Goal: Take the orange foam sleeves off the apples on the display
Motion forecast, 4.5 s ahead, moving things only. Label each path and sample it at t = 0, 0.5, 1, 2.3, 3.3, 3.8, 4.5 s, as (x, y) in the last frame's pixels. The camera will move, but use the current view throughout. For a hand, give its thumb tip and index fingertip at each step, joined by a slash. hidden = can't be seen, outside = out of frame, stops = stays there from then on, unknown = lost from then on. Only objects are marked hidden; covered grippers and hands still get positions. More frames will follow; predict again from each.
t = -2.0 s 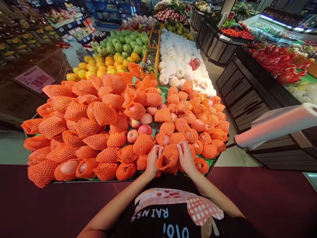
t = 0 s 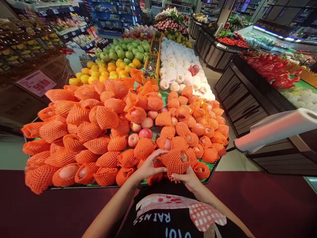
red-yellow apple: (179, 159) (170, 160) hidden hidden hidden hidden hidden
orange foam sleeve: (175, 163) (172, 163) hidden hidden (150, 92) stops
yellow blushed apple: hidden hidden hidden hidden (164, 97) (164, 145) (171, 146)
orange foam sleeve: hidden hidden hidden hidden (173, 112) (183, 148) (195, 155)
left hand: (168, 169)/(169, 153) (174, 174)/(169, 150) unknown
right hand: (171, 176)/(173, 163) (172, 171)/(175, 158) (177, 162)/(181, 153) (185, 144)/(187, 142) (181, 154)/(182, 146) (189, 155)/(193, 156) (198, 156)/(199, 153)

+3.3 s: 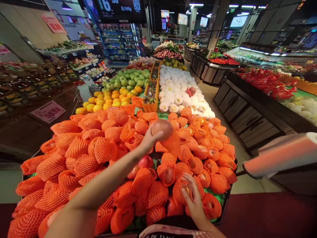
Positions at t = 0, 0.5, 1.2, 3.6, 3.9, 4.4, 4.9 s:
yellow blushed apple: (161, 130) (163, 182) (172, 180) (177, 179) stops
orange foam sleeve: (171, 142) (185, 182) (200, 190) (198, 201) (190, 204) (183, 232) (172, 195)
left hand: (163, 131)/(162, 124) (171, 187)/(163, 169) (174, 185)/(173, 169) unknown
right hand: (184, 190)/(185, 178) (193, 191)/(198, 191) (204, 192)/(205, 186) (200, 196)/(199, 190) (195, 198)/(198, 198) (186, 203)/(178, 197) (181, 189)/(186, 190)

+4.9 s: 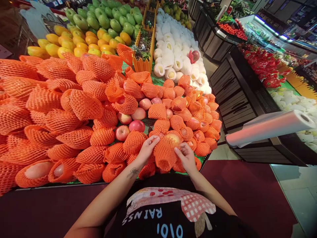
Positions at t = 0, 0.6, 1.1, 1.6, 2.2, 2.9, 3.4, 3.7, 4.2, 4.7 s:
yellow blushed apple: (172, 139) (172, 141) (174, 147) (172, 159) (181, 155) (172, 141) (158, 68) (163, 77) (159, 79) hidden
orange foam sleeve: (165, 153) (172, 142) (176, 149) (173, 161) (178, 156) (171, 141) (157, 68) (162, 77) (159, 79) (158, 80)
left hand: (162, 140)/(162, 141) (163, 134)/(164, 137) (165, 136)/(165, 137) (169, 143)/(167, 146) (174, 165)/(175, 142) (173, 153)/(167, 134) (165, 74)/(151, 64) (168, 82)/(157, 73) (161, 79)/(153, 80) (132, 71)/(129, 71)
right hand: (175, 149)/(178, 150) (179, 133)/(179, 137) (184, 138)/(183, 141) (180, 150)/(171, 153) (184, 153)/(178, 152) (179, 153)/(178, 145) (166, 153)/(167, 139) (163, 155)/(166, 140) (164, 155)/(166, 140) (166, 151)/(167, 139)

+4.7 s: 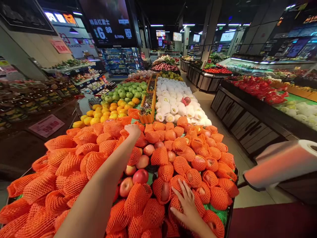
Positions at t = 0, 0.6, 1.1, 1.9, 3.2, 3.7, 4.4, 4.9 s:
bright red apple: (140, 177) (140, 177) (140, 177) (142, 175) (160, 200) (168, 210) (164, 216) (164, 216)
orange foam sleeve: (139, 130) outside outside (195, 190) (209, 237) outside outside outside
left hand: (136, 127)/(134, 127) outside outside/(166, 224) (145, 176)/(139, 171) (165, 217)/(160, 188) (177, 212)/(162, 193) outside outside/(165, 236)
right hand: (171, 208)/(171, 188) outside/(171, 227) outside/(175, 223) (205, 215)/(208, 184) (211, 219)/(216, 197) (208, 221)/(210, 202) (182, 235)/(182, 217) outside

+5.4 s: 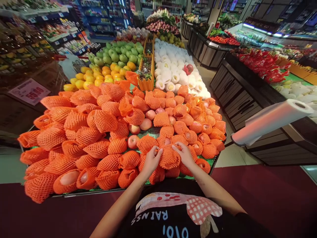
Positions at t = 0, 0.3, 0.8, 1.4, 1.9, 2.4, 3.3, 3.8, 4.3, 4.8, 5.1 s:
bright red apple: (169, 155) (169, 156) (175, 167) (179, 176) (186, 176) (186, 169) (149, 148) (130, 136) (155, 129) hidden hidden
orange foam sleeve: (169, 157) (169, 157) (175, 171) (179, 178) (184, 177) (185, 169) (151, 149) (132, 138) (155, 130) (168, 131) (168, 131)
orange foam sleeve: (161, 120) (161, 120) (161, 120) (161, 120) (161, 120) (161, 120) (161, 120) (165, 116) (191, 143) (196, 148) (207, 157)
left hand: (163, 149)/(161, 153) (161, 149)/(160, 154) (166, 160)/(164, 166) (171, 163)/(170, 168) (174, 174)/(173, 164) (173, 158)/(175, 153) unknown
right hand: (172, 146)/(173, 148) (171, 144)/(175, 149) (177, 153)/(179, 158) (183, 162)/(180, 165) (193, 160)/(183, 166) (193, 161)/(184, 160) (172, 162)/(168, 155) (167, 120)/(167, 121) (195, 142)/(200, 142) (202, 149)/(205, 152) (211, 156)/(213, 158)

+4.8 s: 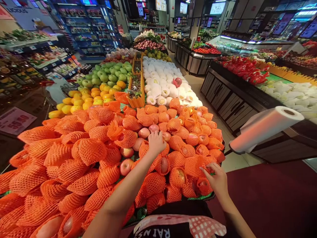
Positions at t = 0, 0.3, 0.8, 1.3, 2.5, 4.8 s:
orange foam sleeve: (195, 166) (208, 175) (205, 174) (203, 172) (178, 211) (174, 204)
pink-yellow apple: (166, 136) (167, 136) (168, 145) (167, 180) (166, 182) (173, 199)
left hand: (163, 142)/(160, 133) (171, 137)/(164, 135) (172, 152)/(164, 138) (170, 190)/(165, 173) (165, 199)/(164, 202) (165, 183)/(171, 186)
right hand: (201, 168)/(205, 170) (212, 174)/(214, 175) (209, 176)/(213, 180) (207, 172)/(212, 168) (178, 195)/(177, 193) unknown

